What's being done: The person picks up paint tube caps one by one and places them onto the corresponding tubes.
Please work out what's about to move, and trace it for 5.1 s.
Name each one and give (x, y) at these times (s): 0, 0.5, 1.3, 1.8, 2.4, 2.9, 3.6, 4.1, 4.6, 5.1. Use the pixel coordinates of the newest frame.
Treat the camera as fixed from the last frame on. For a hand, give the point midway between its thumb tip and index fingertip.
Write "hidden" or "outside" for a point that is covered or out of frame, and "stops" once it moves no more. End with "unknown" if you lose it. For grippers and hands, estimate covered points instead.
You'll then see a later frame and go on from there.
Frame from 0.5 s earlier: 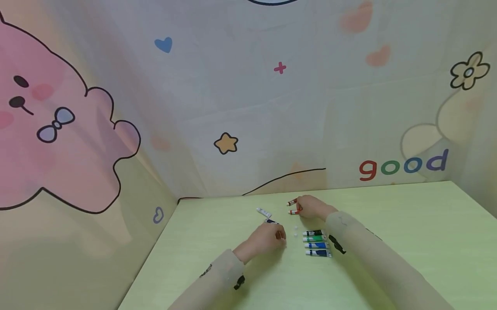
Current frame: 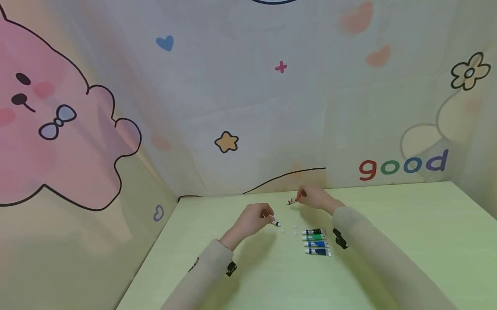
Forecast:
orange paint tube: (299, 198) (296, 166) (301, 154) (296, 167) (297, 177) (298, 183) (300, 187) (301, 190) (300, 190) (297, 193)
small white tube cap: (273, 219) (252, 185) (260, 165) (270, 172) (278, 180) (281, 184) (285, 189) (285, 192) stops
left hand: (275, 213) (257, 183) (263, 165) (273, 172) (281, 181) (283, 185) (287, 188) (291, 194) (288, 191) (286, 193)
right hand: (298, 196) (297, 166) (304, 156) (300, 168) (300, 180) (302, 181) (304, 190) (306, 189) (304, 192) (300, 196)

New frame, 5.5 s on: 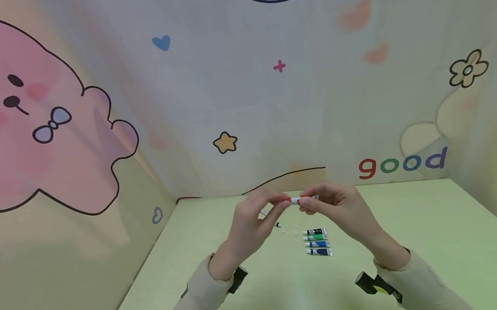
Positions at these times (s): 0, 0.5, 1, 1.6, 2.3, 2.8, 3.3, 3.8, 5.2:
orange paint tube: (300, 200) (302, 197) (300, 199) (306, 202) (303, 201) (306, 206) (307, 206) (305, 200) (311, 190)
small white tube cap: (287, 201) (288, 198) (286, 199) (294, 203) (290, 202) (295, 207) (297, 206) (290, 200) (301, 192)
left hand: (288, 199) (289, 197) (289, 198) (295, 203) (292, 201) (297, 205) (298, 205) (292, 200) (301, 190)
right hand: (301, 198) (306, 196) (304, 199) (309, 197) (307, 199) (309, 200) (309, 199) (310, 196) (317, 185)

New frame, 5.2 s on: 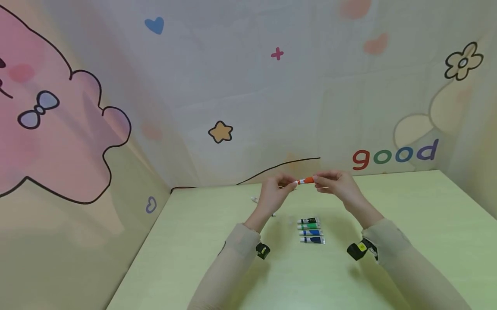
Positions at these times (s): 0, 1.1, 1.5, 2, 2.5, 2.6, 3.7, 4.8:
orange paint tube: (306, 181) (308, 201) (308, 208) (308, 211) stops
small white tube cap: (296, 183) (299, 202) (299, 209) (299, 212) stops
left hand: (296, 181) (298, 199) (298, 205) (297, 208) (298, 210) (298, 210) (298, 211) (293, 212)
right hand: (312, 176) (312, 195) (313, 202) (313, 206) (313, 207) (313, 207) (313, 208) (316, 203)

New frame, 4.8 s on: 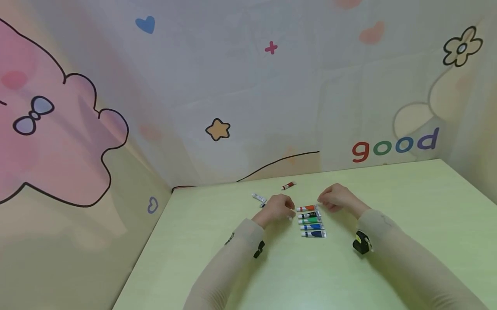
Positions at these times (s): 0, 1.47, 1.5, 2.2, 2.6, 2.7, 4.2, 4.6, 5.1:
dark red paint tube: (289, 185) (288, 187) (288, 187) (289, 182) (281, 155) (279, 149) (291, 180) (290, 185) (291, 192)
small white tube cap: hidden (264, 202) (264, 203) (265, 195) (257, 173) (255, 168) (272, 179) (271, 184) (277, 192)
left hand: (294, 208) (265, 203) (265, 203) (265, 192) (260, 173) (258, 167) (273, 179) (274, 183) (279, 192)
right hand: (317, 197) (286, 186) (286, 186) (287, 183) (280, 158) (280, 152) (286, 182) (284, 186) (288, 192)

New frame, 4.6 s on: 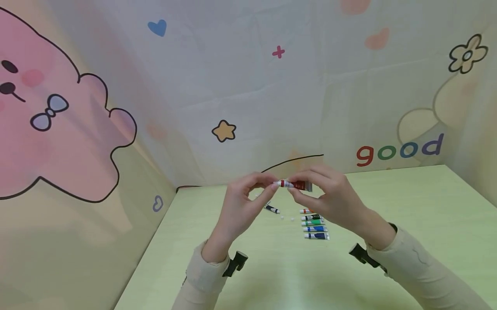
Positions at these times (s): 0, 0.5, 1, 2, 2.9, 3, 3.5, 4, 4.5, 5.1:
dark red paint tube: (295, 184) (296, 191) (301, 189) (298, 203) (305, 202) (305, 204) (302, 202) (302, 203) (299, 197) (297, 186)
small white tube cap: (276, 183) (282, 191) (284, 189) hidden (288, 202) (290, 205) (289, 202) (288, 203) (281, 200) (282, 188)
left hand: (279, 183) (284, 192) (285, 188) (295, 204) (291, 201) (293, 203) (292, 203) (291, 203) (286, 201) (286, 189)
right hand: (289, 186) (293, 192) (296, 191) (299, 201) (298, 203) (300, 204) (300, 203) (298, 203) (304, 199) (309, 187)

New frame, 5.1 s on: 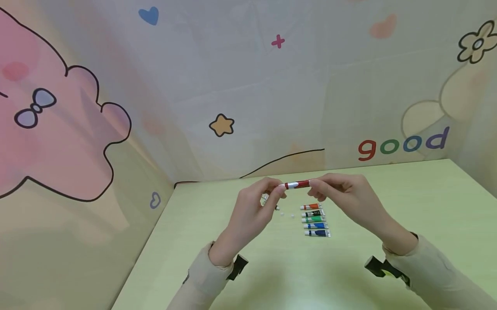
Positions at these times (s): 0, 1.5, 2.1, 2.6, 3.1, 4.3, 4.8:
dark red paint tube: (297, 184) (307, 187) (309, 197) (309, 199) stops
small white tube cap: (282, 187) (298, 188) (300, 199) stops
left hand: (286, 188) (297, 186) (299, 196) (299, 197) (299, 198) (284, 191) (271, 197)
right hand: (310, 185) (313, 184) (315, 195) (316, 197) (317, 197) (317, 192) (303, 193)

